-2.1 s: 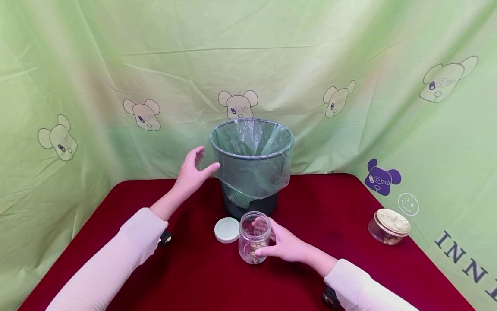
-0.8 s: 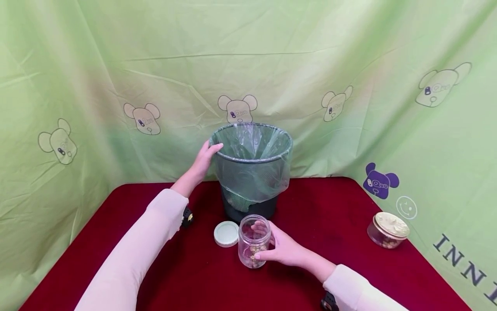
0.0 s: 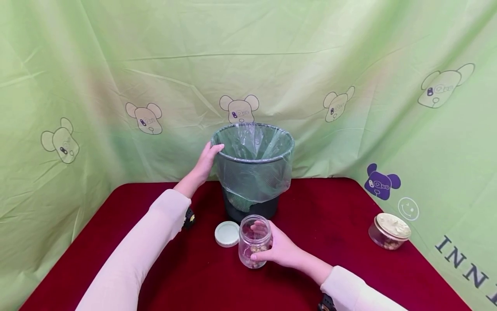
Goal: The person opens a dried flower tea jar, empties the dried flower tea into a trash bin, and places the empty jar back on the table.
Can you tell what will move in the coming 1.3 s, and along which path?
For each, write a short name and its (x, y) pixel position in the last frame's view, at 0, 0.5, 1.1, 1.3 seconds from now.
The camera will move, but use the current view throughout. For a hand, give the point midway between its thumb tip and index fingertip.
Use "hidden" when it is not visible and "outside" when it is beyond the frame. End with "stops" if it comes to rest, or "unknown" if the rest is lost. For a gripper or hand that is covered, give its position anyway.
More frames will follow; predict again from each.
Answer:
clear glass jar: (255, 242) (258, 240) (281, 217) (291, 206)
right hand: (257, 240) (261, 238) (282, 215) (293, 204)

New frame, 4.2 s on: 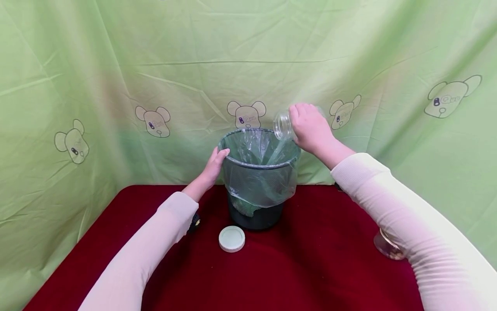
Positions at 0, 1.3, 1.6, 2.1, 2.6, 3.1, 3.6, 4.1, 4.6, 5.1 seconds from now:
clear glass jar: (299, 122) (296, 122) (295, 123) (295, 124) (293, 124) (292, 124) (290, 124) (287, 121) (285, 121) (281, 119)
right hand: (301, 122) (299, 119) (296, 120) (292, 118) (290, 119) (288, 121) (285, 121) (279, 121) (276, 122) (273, 124)

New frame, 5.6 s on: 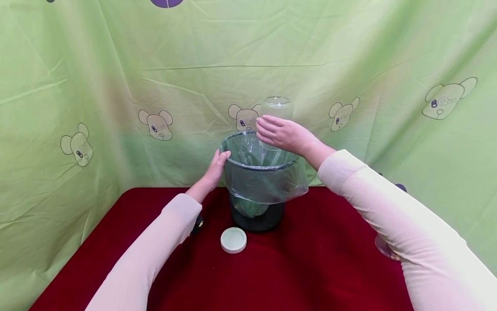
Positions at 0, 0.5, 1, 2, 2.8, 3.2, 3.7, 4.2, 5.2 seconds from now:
clear glass jar: (275, 124) (274, 125) (273, 127) (277, 125) (298, 120) (304, 121) (317, 128) (326, 146) (312, 182)
right hand: (268, 133) (269, 136) (270, 139) (272, 134) (301, 117) (309, 120) (324, 126) (326, 144) (315, 180)

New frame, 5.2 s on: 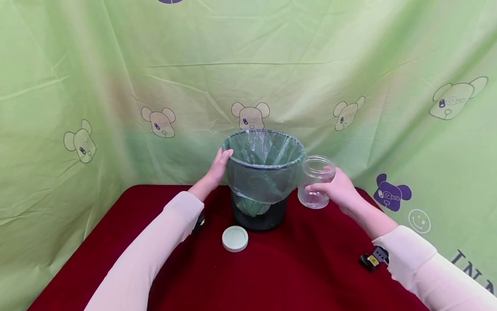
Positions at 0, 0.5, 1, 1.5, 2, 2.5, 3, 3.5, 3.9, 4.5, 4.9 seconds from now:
clear glass jar: (316, 182) (309, 197) (305, 206) (302, 215) (300, 219) stops
right hand: (318, 180) (311, 196) (307, 204) (305, 212) (306, 217) (307, 217) (310, 210) (335, 191) (370, 191) (418, 211) (419, 224)

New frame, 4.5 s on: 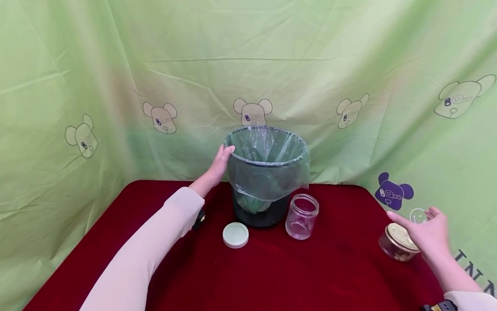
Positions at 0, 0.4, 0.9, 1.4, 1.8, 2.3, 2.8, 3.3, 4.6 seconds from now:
short jar with gold lid: (401, 243) (401, 243) (401, 243) (400, 242) (400, 242) (400, 242) (386, 239) (362, 240) (302, 248)
left hand: (236, 144) (236, 144) (236, 144) (237, 143) (237, 144) (237, 144) (232, 142) (228, 145) (228, 189)
right hand: (421, 211) (421, 224) (411, 234) (405, 238) (402, 244) (400, 244) (385, 244) (363, 245) (307, 252)

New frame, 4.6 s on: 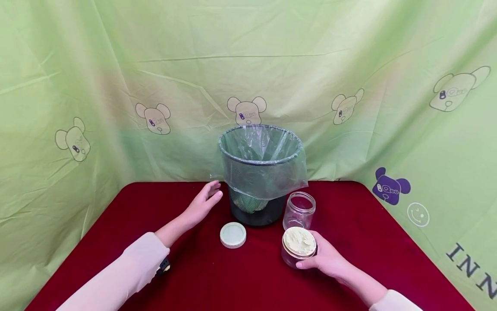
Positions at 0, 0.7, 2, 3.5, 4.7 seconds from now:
short jar with gold lid: (299, 247) (271, 250) (262, 249) stops
left hand: (224, 189) (250, 228) (267, 247) (261, 245) (268, 250)
right hand: (304, 250) (276, 253) (267, 254) stops

